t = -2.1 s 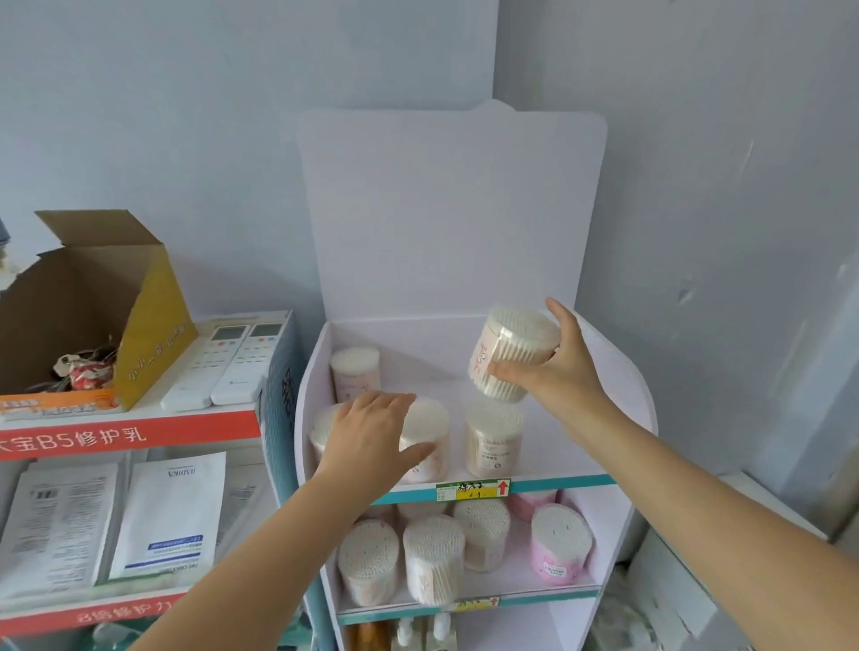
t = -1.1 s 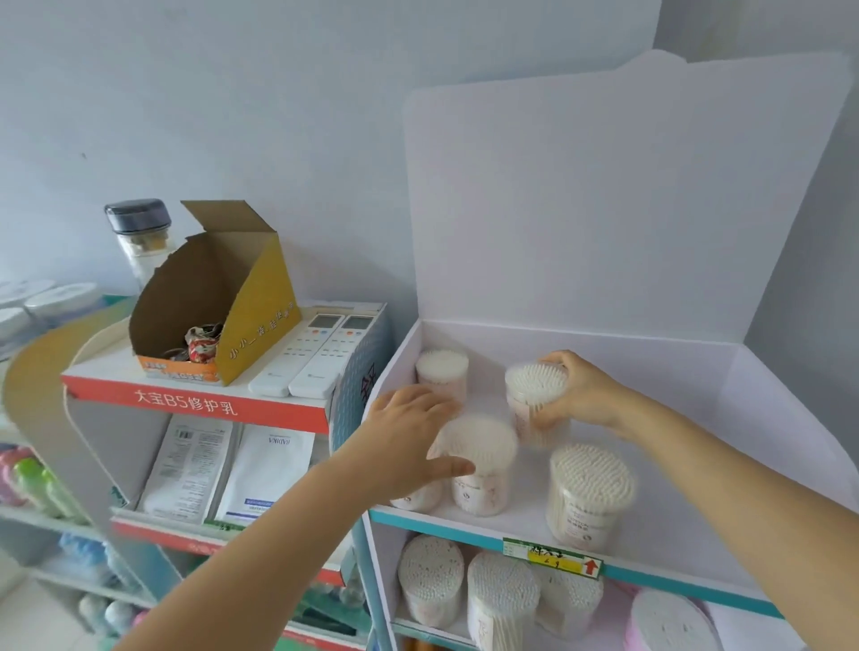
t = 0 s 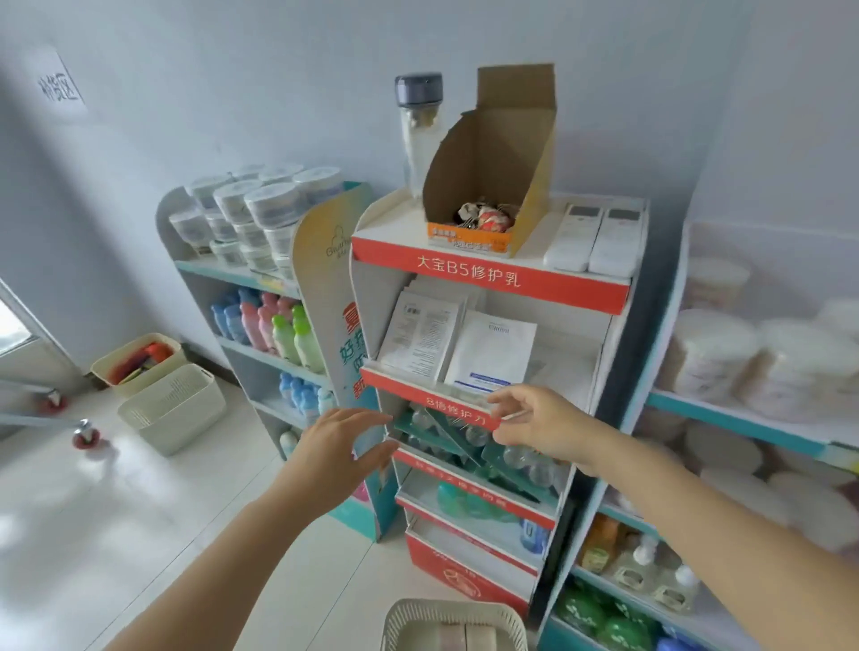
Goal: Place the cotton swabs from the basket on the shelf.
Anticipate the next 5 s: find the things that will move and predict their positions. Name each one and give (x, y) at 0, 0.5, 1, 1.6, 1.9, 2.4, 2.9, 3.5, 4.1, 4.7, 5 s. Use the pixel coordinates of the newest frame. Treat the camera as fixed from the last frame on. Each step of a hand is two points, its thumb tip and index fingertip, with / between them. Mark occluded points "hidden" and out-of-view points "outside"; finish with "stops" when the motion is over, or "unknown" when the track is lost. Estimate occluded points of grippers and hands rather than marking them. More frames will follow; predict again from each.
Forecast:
cream slotted plastic basket: (454, 628) (454, 628) (454, 628) outside outside (399, 617) (313, 545) (246, 456) (274, 414) (410, 427) (408, 428)
clear round cotton swab tub: hidden outside outside outside outside (475, 640) (430, 549) (399, 441) (440, 402) (532, 414) (534, 415)
clear round cotton swab tub: hidden outside outside outside outside outside (420, 609) (383, 494) (458, 480) (534, 466) (537, 467)
clear round cotton swab tub: hidden outside outside outside outside outside (362, 605) hidden hidden hidden hidden
clear round cotton swab tub: (451, 636) (451, 636) (451, 636) (451, 636) (441, 646) (409, 588) (346, 503) (297, 405) (325, 371) (418, 385) (420, 383)
clear round cotton swab tub: (482, 638) (482, 638) (482, 638) (482, 638) outside (452, 597) (403, 505) (367, 402) (399, 369) (482, 379) (483, 378)
clear round cotton swab tub: hidden outside outside outside outside (392, 639) (322, 558) (269, 460) (303, 413) (402, 437) (406, 438)
clear round cotton swab tub: hidden outside outside outside outside (343, 649) (254, 563) (187, 463) (211, 414) (329, 443) (331, 444)
left hand: (398, 441)/(395, 412) (359, 537)/(355, 521) (374, 648)/(369, 646) outside outside (305, 645)/(308, 636) (182, 550)/(204, 521) (69, 455)/(97, 419) (67, 400)/(96, 369) (233, 435)/(247, 406) (241, 434)/(250, 411)
right hand: (492, 437)/(482, 403) (473, 552)/(472, 529) outside outside outside outside (491, 577)/(481, 544) (459, 437)/(448, 423) (493, 389)/(487, 358) (600, 410)/(581, 382) (604, 398)/(583, 373)

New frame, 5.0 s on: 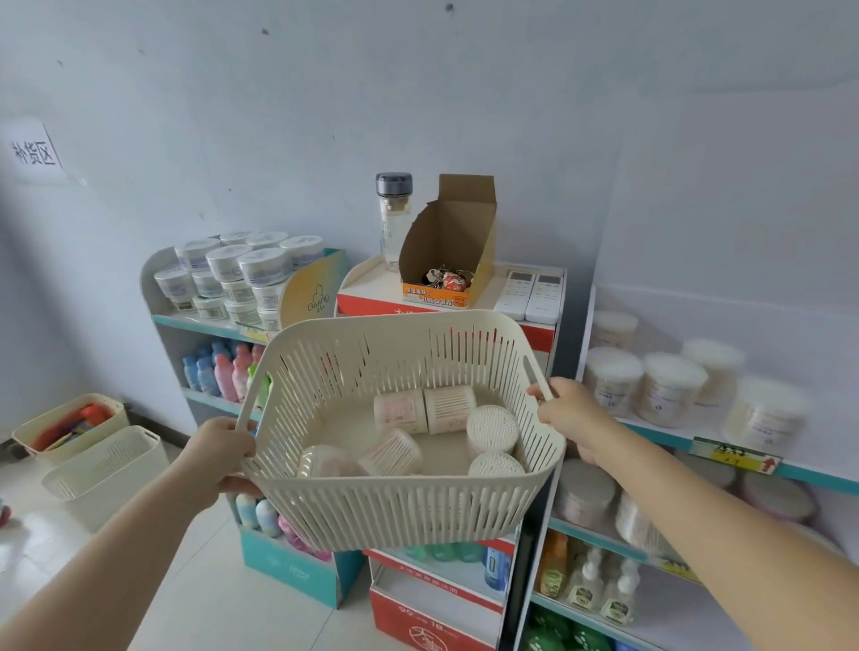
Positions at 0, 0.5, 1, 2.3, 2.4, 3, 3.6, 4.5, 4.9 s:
cream slotted plastic basket: (403, 430) (402, 428) (415, 419) (426, 422) (425, 423) (416, 423) stops
clear round cotton swab tub: (491, 431) (473, 431) (498, 432) (481, 366) (499, 354) (625, 315) (621, 310) (606, 318) (623, 321)
clear round cotton swab tub: (495, 468) (494, 470) (478, 485) (507, 480) (508, 479) (509, 476) (508, 480) stops
clear round cotton swab tub: (400, 411) (399, 412) (405, 403) (415, 402) (416, 404) (420, 408) (421, 405) stops
clear round cotton swab tub: (450, 408) (447, 407) (455, 404) (476, 444) stops
clear round cotton swab tub: (327, 463) (325, 463) (326, 463) (330, 447) (332, 444) (335, 439) stops
left hand: (252, 456)/(259, 437) (254, 455)/(259, 438) (265, 447)/(270, 427) (266, 396)/(261, 407) (265, 394)/(261, 405) (266, 395)/(264, 407) (269, 387)/(267, 398) (272, 378)/(263, 391) (270, 377)/(262, 385)
right hand: (540, 410)/(525, 394) (457, 454)/(463, 421) (491, 486)/(475, 459) (475, 365)/(485, 316) (495, 349)/(509, 303) (606, 299)/(638, 282) (609, 305)/(638, 287) (593, 314)/(607, 288) (491, 323)/(489, 292)

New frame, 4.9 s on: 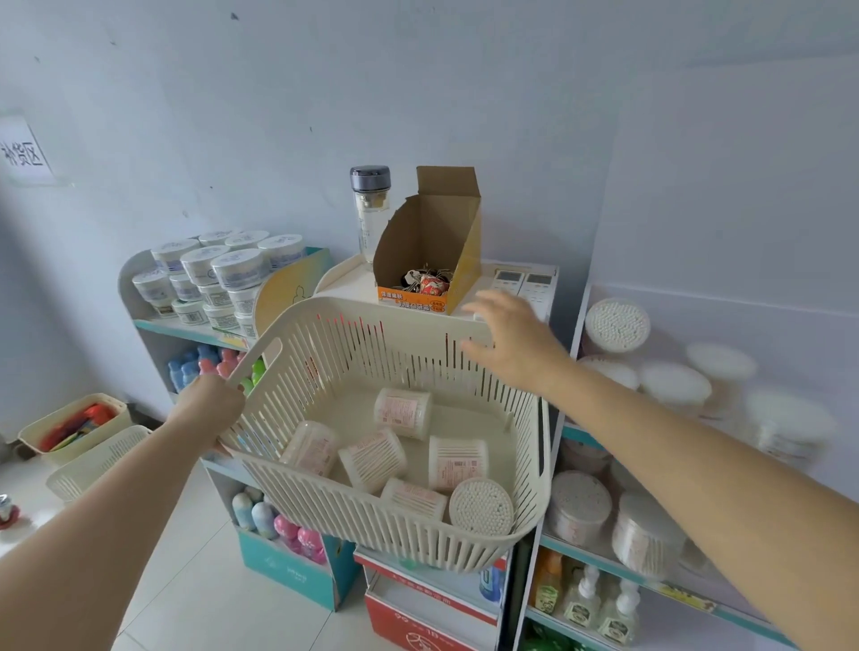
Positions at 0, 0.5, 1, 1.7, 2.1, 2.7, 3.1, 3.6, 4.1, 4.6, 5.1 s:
cream slotted plastic basket: (392, 432) (396, 428) (404, 426) (386, 437) (417, 523) outside outside outside outside outside outside
clear round cotton swab tub: (481, 507) (484, 507) (474, 513) (497, 423) (553, 504) outside outside outside outside outside outside
clear round cotton swab tub: (413, 501) (415, 498) (421, 498) (420, 508) hidden hidden hidden outside outside outside outside
clear round cotton swab tub: (403, 412) (403, 408) (403, 409) (398, 420) (433, 505) outside outside (681, 625) outside (729, 649) outside
clear round cotton swab tub: (458, 462) (466, 474) (460, 461) (466, 489) (514, 581) outside outside outside outside outside outside
clear round cotton swab tub: (373, 459) (372, 456) (376, 455) (370, 469) (401, 551) outside outside outside outside outside outside
clear round cotton swab tub: (310, 448) (309, 444) (310, 442) (299, 458) (323, 532) outside outside outside outside outside outside
left hand: (229, 393)/(222, 401) (231, 383)/(226, 389) (238, 382)/(238, 390) (229, 411)/(231, 410) (221, 490)/(245, 470) (498, 624)/(483, 617) (503, 589)/(500, 587) (521, 583)/(535, 579) (570, 599)/(557, 606) (599, 605)/(585, 606) (609, 610)/(597, 609)
right hand: (460, 335)/(460, 300) (405, 492)/(397, 436) (481, 527)/(459, 471) (476, 450)/(517, 368) (546, 521)/(571, 430) outside outside outside outside outside outside

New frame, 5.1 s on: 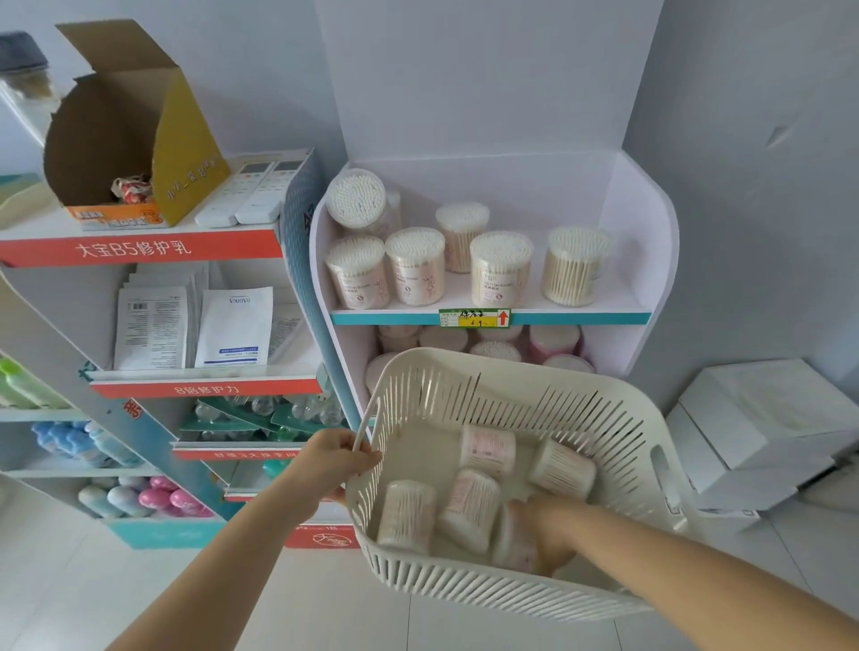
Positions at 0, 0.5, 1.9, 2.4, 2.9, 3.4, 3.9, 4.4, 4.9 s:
cream slotted plastic basket: (517, 483) (512, 489) (507, 491) (513, 496) (483, 439) (488, 429) (485, 427) stops
clear round cotton swab tub: (518, 537) (519, 508) (556, 272) stops
clear round cotton swab tub: (487, 451) (482, 458) (474, 466) (477, 463) (456, 442) (452, 441) (451, 439) (449, 442) (458, 433)
clear round cotton swab tub: (562, 471) (563, 460) (564, 516) (567, 510) (557, 465) (554, 489) (555, 486) (552, 491) (544, 492)
clear round cotton swab tub: (470, 509) (464, 512) (510, 530) (512, 524) (499, 488) (494, 479) (493, 474) (492, 499) (485, 494)
clear round cotton swab tub: (407, 517) (402, 518) (456, 538) (458, 537) (444, 498) (436, 492) (438, 490) (439, 494) (435, 485)
left hand: (377, 459)/(370, 461) (362, 456)/(356, 457) (366, 452)/(357, 458) (356, 470)/(348, 473) (325, 460)/(324, 455) (360, 432)/(328, 373) (428, 542)/(418, 521) (427, 532)/(427, 516) (419, 527)/(423, 512)
right hand: (532, 580)/(511, 504) (521, 535)/(520, 488) (525, 445)/(524, 426) (483, 607)/(434, 598) (462, 541)/(402, 523) (465, 530)/(405, 521) (456, 528)/(425, 527) (456, 442)/(456, 388) (449, 458)/(461, 406)

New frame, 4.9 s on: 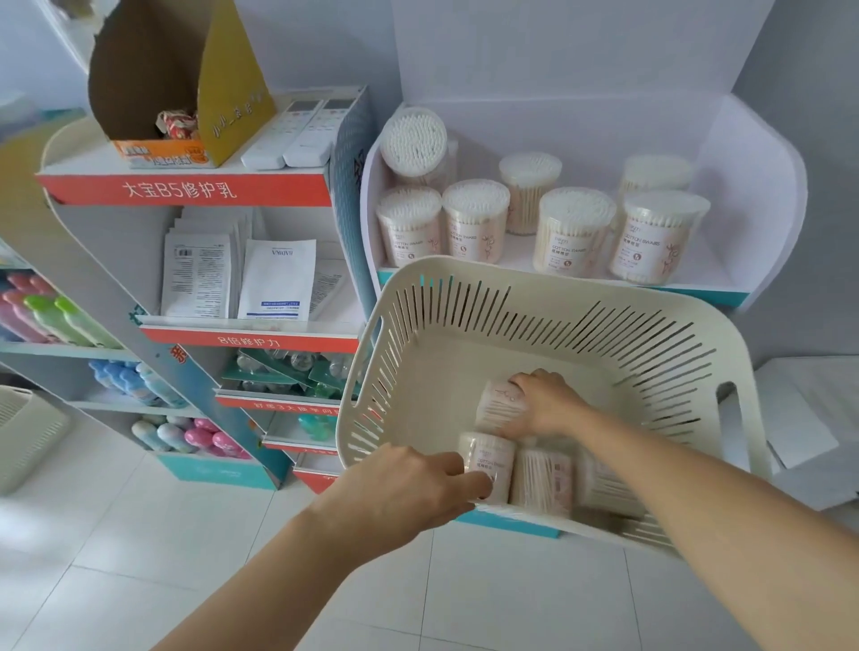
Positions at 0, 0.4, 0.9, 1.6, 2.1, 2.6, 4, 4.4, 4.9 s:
cream slotted plastic basket: (550, 403) (551, 404) (556, 417) (559, 425) (549, 418) (524, 419) (559, 404) (575, 388) (577, 395)
clear round cotton swab tub: (503, 408) (544, 379) (658, 224) (636, 232) stops
clear round cotton swab tub: (611, 486) (631, 487) (639, 500) (641, 506) (641, 503) (641, 503) (607, 126) (631, 125) (632, 167)
clear round cotton swab tub: (542, 481) (557, 480) (558, 482) (560, 486) (562, 486) (557, 492) (576, 494) (581, 474) (578, 485)
clear round cotton swab tub: (486, 464) (496, 465) (501, 468) (504, 473) (504, 471) (491, 490) (508, 484) (511, 475) (514, 464)
left hand: (467, 506)/(472, 492) (474, 500)/(474, 479) (479, 491)/(477, 470) (481, 492)/(465, 481) (492, 507)/(480, 494) (594, 498)/(584, 489) (636, 129)/(582, 101) (611, 160)/(630, 78) (648, 179)/(643, 142)
right hand: (493, 433)/(508, 380) (534, 401)/(541, 360) (630, 240)/(685, 187) (640, 258)/(682, 211) (751, 461)/(716, 453) (729, 426)/(713, 421) (733, 367)/(710, 385) (728, 369)/(723, 394) (719, 368)/(729, 392)

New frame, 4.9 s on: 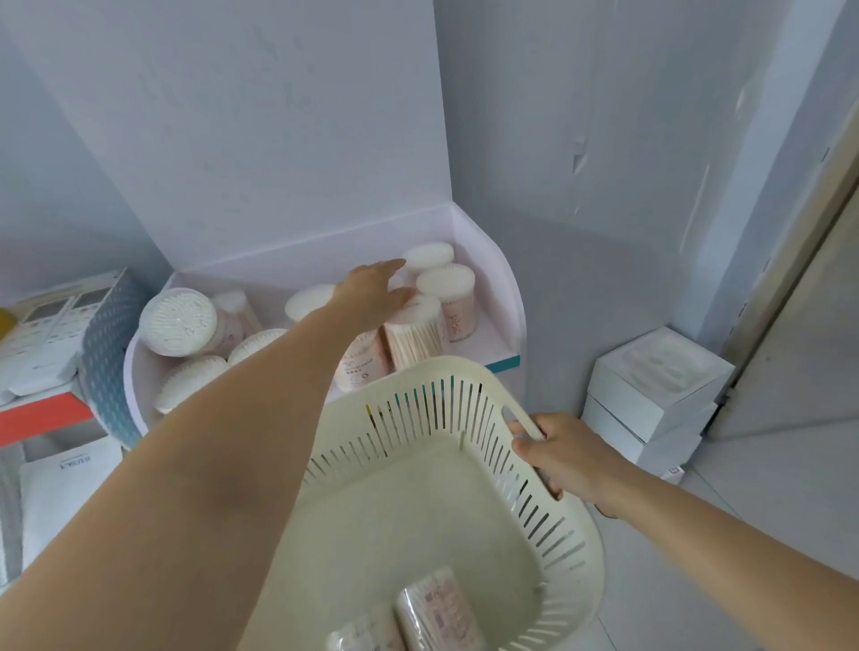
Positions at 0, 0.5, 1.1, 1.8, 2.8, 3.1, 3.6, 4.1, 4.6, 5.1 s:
cream slotted plastic basket: (409, 517) (360, 563) (346, 586) (403, 565) (356, 576) (340, 593) (353, 597) (363, 577) (346, 616) outside
clear round cotton swab tub: (396, 281) (381, 298) stops
clear round cotton swab tub: (440, 613) (432, 636) outside (341, 288) stops
clear round cotton swab tub: (365, 634) outside outside outside outside outside (287, 337) (248, 317) stops
left hand: (410, 288)/(399, 257) (508, 469)/(471, 459) outside (362, 278)/(312, 262) outside outside (300, 344)/(290, 326) (281, 313)/(200, 297) (231, 361)/(156, 334) outside
right hand: (511, 437)/(523, 458) (509, 445)/(505, 460) (495, 469)/(487, 478) (532, 463)/(529, 485) (488, 460)/(488, 478) (485, 470)/(483, 488) (495, 480)/(493, 499) (497, 474)/(494, 495) (472, 491)/(469, 509) (338, 600)/(346, 605)

